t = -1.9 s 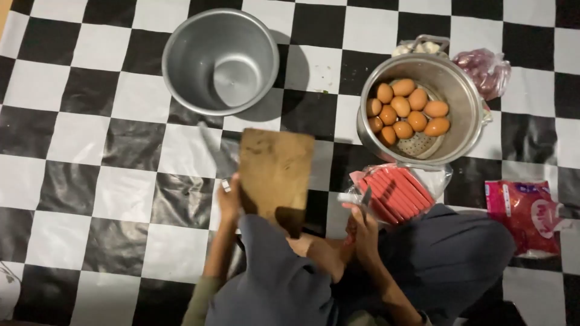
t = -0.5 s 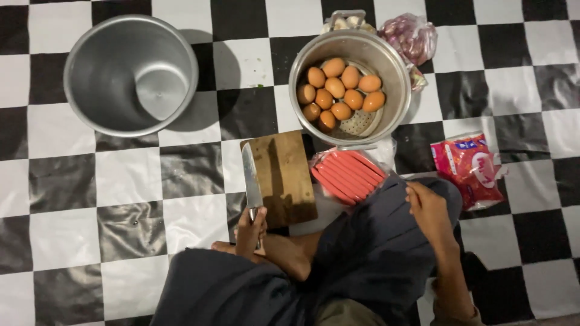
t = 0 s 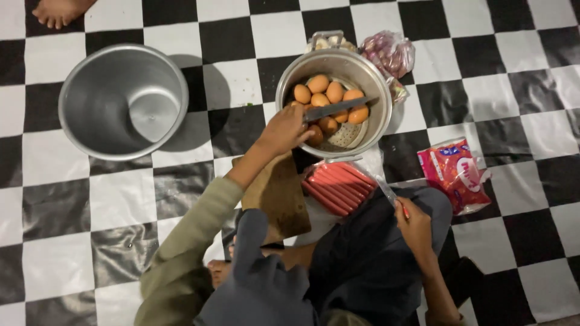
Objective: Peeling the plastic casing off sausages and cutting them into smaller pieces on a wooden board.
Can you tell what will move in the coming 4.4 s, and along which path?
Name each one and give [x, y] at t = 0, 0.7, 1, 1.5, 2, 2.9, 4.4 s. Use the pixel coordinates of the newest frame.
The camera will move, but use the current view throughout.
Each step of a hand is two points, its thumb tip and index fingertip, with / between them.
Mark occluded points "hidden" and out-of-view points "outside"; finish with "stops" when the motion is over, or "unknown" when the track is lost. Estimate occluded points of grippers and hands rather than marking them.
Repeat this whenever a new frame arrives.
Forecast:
red-handled knife: [396, 201] [399, 198] [407, 199] [417, 193] [422, 208] [354, 185] [327, 208]
pink sausage: hidden hidden hidden [357, 177] [349, 175] [280, 181] [257, 204]
left hand: [311, 133]/[302, 115] [312, 117]/[305, 107] [361, 206]/[358, 202] [355, 173]/[353, 170] [351, 186]/[350, 181] [284, 186]/[296, 167] [286, 210]/[285, 192]
right hand: [396, 204]/[396, 198] [399, 201]/[397, 197] [404, 200]/[405, 196] [417, 195]/[413, 193] [431, 193]/[419, 192] [341, 186]/[353, 140] [314, 211]/[305, 190]

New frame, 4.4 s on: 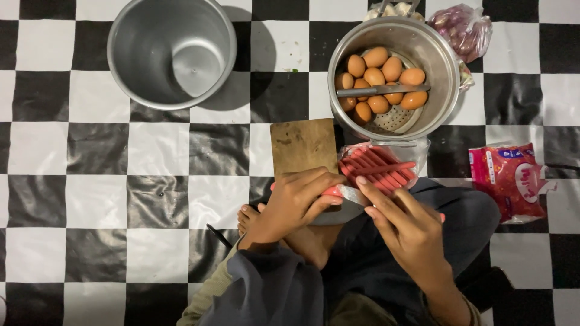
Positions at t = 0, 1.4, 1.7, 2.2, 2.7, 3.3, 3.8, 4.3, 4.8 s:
red-handled knife: [385, 205] [368, 189] [367, 184] [361, 190] [363, 201] [356, 196] [364, 191] [357, 198] [354, 207]
pink sausage: [310, 189] [304, 189] [309, 187] [309, 188] [297, 181] [301, 178] [321, 179] [327, 182] [322, 182]
left hand: [342, 201]/[341, 181] [349, 210]/[331, 194] [351, 208]/[335, 187] [335, 203]/[343, 193] [323, 183]/[334, 176] [328, 188]/[332, 176] [334, 181]/[337, 171] [327, 185]/[353, 168] [320, 186]/[351, 173]
right hand: [368, 206]/[365, 182] [347, 192]/[347, 189] [346, 186]/[344, 189] [343, 194]/[340, 192] [346, 202]/[343, 195] [340, 197]/[343, 191] [341, 183]/[342, 184] [343, 187]/[358, 200] [344, 189]/[359, 202]

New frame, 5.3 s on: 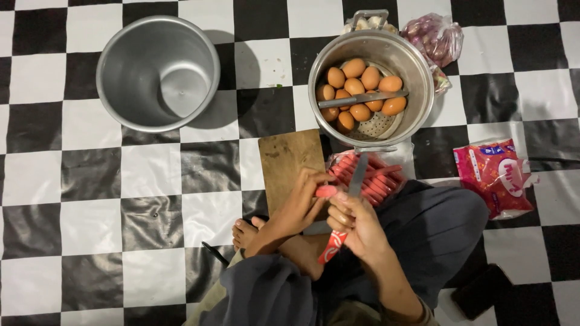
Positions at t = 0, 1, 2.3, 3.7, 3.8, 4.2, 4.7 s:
red-handled knife: [348, 206] [345, 198] [390, 216] [449, 199] [449, 200] [432, 222] [420, 237]
pink sausage: [319, 193] [323, 187] [263, 173] [305, 174] stops
pink sausage: [378, 172] [378, 172] [378, 172] [384, 166] [388, 168] [424, 185] [396, 199]
clear pinkish plastic casing: hidden [343, 173] [340, 196] [432, 161] stops
left hand: [322, 194]/[333, 175] [328, 183]/[336, 178] [229, 163]/[242, 160] [376, 176]/[377, 165] [388, 181]/[386, 168] [377, 201]/[392, 180] [379, 214]/[381, 198]
right hand: [337, 193]/[355, 208] [326, 195]/[327, 201] [382, 210]/[393, 218] [437, 194]/[434, 193] [436, 196]/[432, 193] [426, 225]/[427, 196] [405, 235]/[401, 206]

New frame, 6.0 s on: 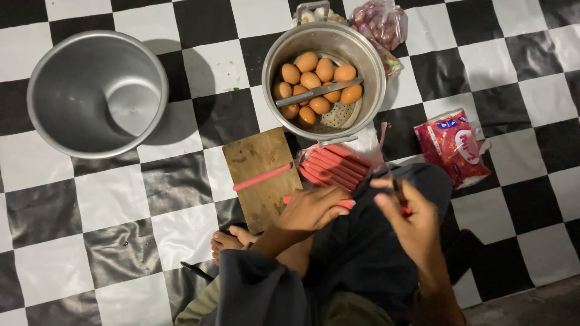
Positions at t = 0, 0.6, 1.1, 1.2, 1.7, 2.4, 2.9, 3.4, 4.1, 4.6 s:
red-handled knife: [401, 199] [383, 205] [370, 206] [371, 204] [371, 210] [380, 210] [371, 203] [390, 216] stops
pink sausage: [319, 202] [318, 201] [313, 202] [313, 203] [308, 202] [312, 203] [324, 213] [310, 199] stops
left hand: [347, 212]/[345, 202] [348, 216]/[344, 205] [352, 206]/[341, 196] [352, 205]/[342, 194] [341, 200]/[330, 189] [349, 208]/[338, 198] [352, 230]/[349, 217] [339, 207]/[336, 190] [339, 209]/[335, 193] [341, 210]/[335, 197]
right hand: [378, 201]/[375, 186] [357, 210]/[355, 206] [358, 203]/[358, 203] [359, 203]/[359, 203] [357, 204]/[361, 201] [355, 202]/[355, 200] [360, 202]/[360, 195] [375, 218]/[369, 193] stops

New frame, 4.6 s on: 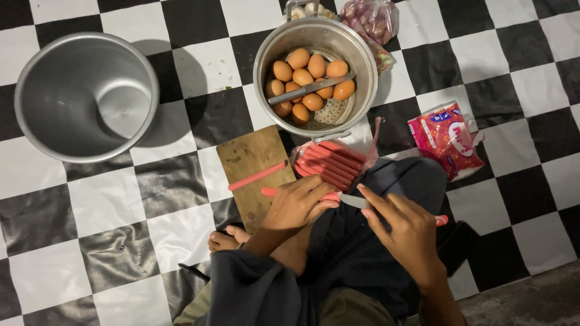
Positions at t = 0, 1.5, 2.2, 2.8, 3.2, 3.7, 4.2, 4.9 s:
red-handled knife: [387, 208] [375, 200] [385, 199] [364, 203] [359, 206] [363, 205] [362, 209] [391, 196]
pink sausage: [302, 195] [305, 199] [298, 192] [304, 198] [322, 216] [321, 214] [331, 202] [336, 201]
left hand: [337, 203]/[330, 191] [348, 212]/[335, 204] [337, 194]/[333, 185] [337, 195]/[335, 182] [338, 192]/[343, 202] [328, 182]/[340, 183] [333, 189]/[341, 187] [345, 206]/[343, 194]
right hand: [368, 208]/[362, 186] [353, 207]/[351, 206] [360, 198]/[359, 189] [348, 203]/[354, 194] [352, 202]/[348, 195] [347, 203]/[349, 201] [345, 205]/[346, 207] [380, 191]/[371, 185]

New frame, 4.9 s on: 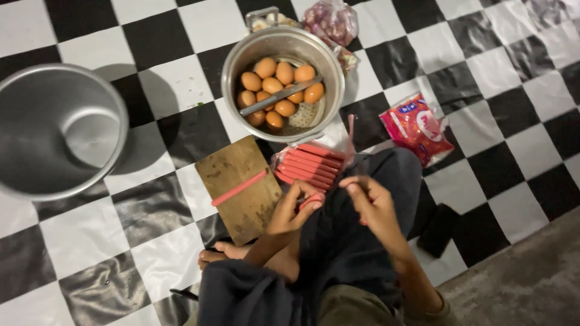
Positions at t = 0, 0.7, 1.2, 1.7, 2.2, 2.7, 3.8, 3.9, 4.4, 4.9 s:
red-handled knife: [364, 190] [314, 176] [292, 166] [291, 170] [288, 165] [288, 169] [290, 175] [289, 175] [292, 177] [304, 172]
pink sausage: [313, 202] [304, 204] [289, 197] [288, 200] [288, 196] [286, 199] [286, 200] [286, 199] [286, 201] [292, 198]
left hand: [322, 205]/[319, 194] [325, 208]/[322, 201] [315, 200]/[309, 187] [309, 202]/[307, 193] [310, 200]/[307, 182] [310, 202]/[308, 189] [307, 203]/[308, 195] [307, 203]/[309, 195] [307, 206]/[307, 199] [311, 204]/[307, 187]
right hand: [353, 187]/[344, 182] [384, 164]/[405, 147] [394, 131]/[418, 122] [397, 135]/[413, 124] [446, 220]/[467, 220] [461, 226]/[466, 226] [489, 228]/[479, 227] [489, 228]/[480, 225] [502, 196]/[496, 191] [350, 176]/[335, 160]

